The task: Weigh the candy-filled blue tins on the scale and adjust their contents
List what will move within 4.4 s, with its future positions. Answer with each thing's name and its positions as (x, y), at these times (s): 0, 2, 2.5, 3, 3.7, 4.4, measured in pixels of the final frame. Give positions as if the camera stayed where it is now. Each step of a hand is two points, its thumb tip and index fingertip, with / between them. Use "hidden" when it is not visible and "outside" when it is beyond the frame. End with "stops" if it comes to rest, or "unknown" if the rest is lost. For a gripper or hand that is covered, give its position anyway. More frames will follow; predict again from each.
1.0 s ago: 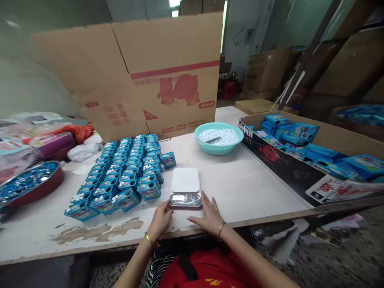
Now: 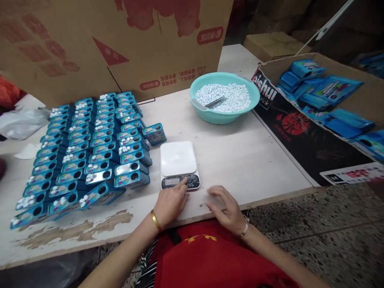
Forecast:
white digital scale: (179, 166) (179, 166) (179, 166) (179, 166) (177, 170) (202, 137)
teal basin of white candies: (224, 97) (224, 97) (224, 97) (224, 97) (224, 97) (222, 88)
right hand: (208, 206)/(206, 194) (196, 236)/(198, 243) unknown

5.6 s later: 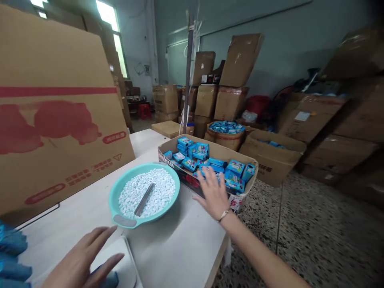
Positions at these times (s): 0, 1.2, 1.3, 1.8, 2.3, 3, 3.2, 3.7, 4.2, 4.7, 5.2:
teal basin of white candies: (145, 194) (151, 193) (154, 193) (187, 197) (177, 205) stops
blue candy tin: hidden (104, 280) (104, 280) (104, 280) outside outside stops
handful of white candies: hidden hidden hidden hidden hidden hidden hidden (186, 206) (108, 270) (134, 262) (157, 255)
right hand: (193, 197)/(195, 176) (174, 188)/(179, 178) (177, 188)/(180, 178) (209, 197)/(215, 185) outside (185, 221)/(186, 212) (186, 211)/(185, 210) (181, 203)/(184, 201) (99, 286)/outside (100, 273)/(98, 271) (148, 249)/(147, 245)

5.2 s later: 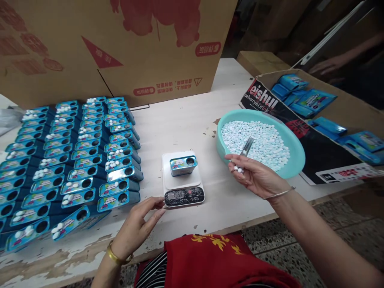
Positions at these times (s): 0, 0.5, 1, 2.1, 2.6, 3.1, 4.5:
blue candy tin: (183, 166) (183, 166) (185, 166) hidden (148, 98) (172, 97) (172, 97)
handful of white candies: (239, 169) (217, 175) (205, 182) hidden hidden (224, 201) (227, 200)
left hand: (164, 211)/(166, 203) (171, 184)/(168, 169) (181, 171)/(184, 163) unknown
right hand: (232, 159)/(227, 157) (211, 164)/(207, 169) (203, 167)/(197, 174) unknown

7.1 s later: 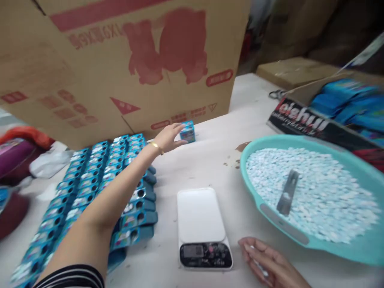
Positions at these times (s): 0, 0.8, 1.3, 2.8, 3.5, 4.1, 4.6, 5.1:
blue candy tin: (132, 236) (169, 229) (205, 213) (203, 215) stops
handful of white candies: hidden outside outside hidden outside (243, 253) (254, 244) (269, 283)
left hand: (183, 147)/(183, 130) (169, 258)/(164, 254) (216, 230)/(210, 219) (202, 220)/(206, 219) (160, 226)/(163, 219) (187, 237)/(193, 222) (198, 245)/(202, 227) (174, 226)/(177, 211)

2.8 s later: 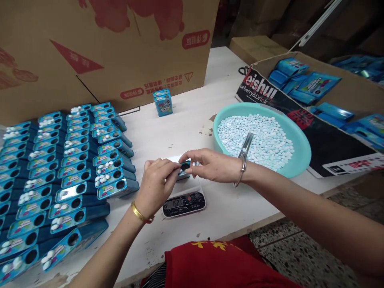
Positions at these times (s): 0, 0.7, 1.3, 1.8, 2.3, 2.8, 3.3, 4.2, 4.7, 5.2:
blue candy tin: (180, 170) (179, 171) (179, 171) (179, 171) (179, 171) (179, 171) (179, 171) (161, 110) (164, 111) (164, 111)
blue candy tin: (117, 189) (117, 189) (117, 189) (117, 189) (117, 189) (117, 189) (117, 189) (117, 189) (117, 191) (180, 169)
handful of white candies: hidden (234, 206) (211, 182) (220, 177) (228, 203) (228, 211) (225, 207) (220, 201) (222, 209) (227, 213)
left hand: (179, 170)/(183, 170) (139, 181)/(142, 175) (167, 185)/(172, 171) (177, 191)/(179, 175) (154, 176)/(156, 163) (137, 191)/(140, 185) (148, 188)/(152, 181) (163, 106)/(162, 96) (122, 199)/(119, 200) (185, 173)/(182, 174)
right hand: (186, 171)/(179, 168) (224, 192)/(220, 195) (194, 165)/(196, 177) (207, 164)/(201, 162) (223, 188)/(217, 195) (218, 193)/(214, 201) (187, 165)/(184, 160) (210, 185)/(206, 195) (211, 195)/(210, 202) (223, 207)/(220, 204)

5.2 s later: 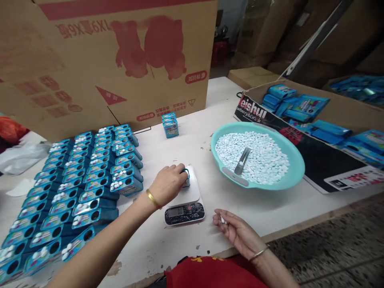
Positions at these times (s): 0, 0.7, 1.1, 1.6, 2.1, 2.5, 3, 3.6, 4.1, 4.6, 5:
handful of white candies: (223, 221) (220, 205) (193, 174) hidden hidden hidden hidden hidden (210, 180) (209, 204) (205, 209)
left hand: (185, 180)/(182, 182) (154, 208)/(152, 207) (156, 210)/(156, 208) (155, 209)/(156, 209) (157, 210)/(157, 206) (159, 209)/(161, 207) (158, 210)/(159, 208) (157, 214)/(159, 213) (155, 211)/(157, 209) (185, 198)/(186, 195) (197, 205)/(198, 202)
right hand: (219, 214)/(218, 212) (212, 205)/(211, 204) (189, 176)/(188, 177) (185, 175)/(180, 171) (213, 146)/(212, 142) (224, 158)/(221, 151) (222, 150)/(224, 150) (185, 173)/(178, 175) (207, 176)/(207, 175) (206, 201)/(207, 202) (205, 197)/(200, 206)

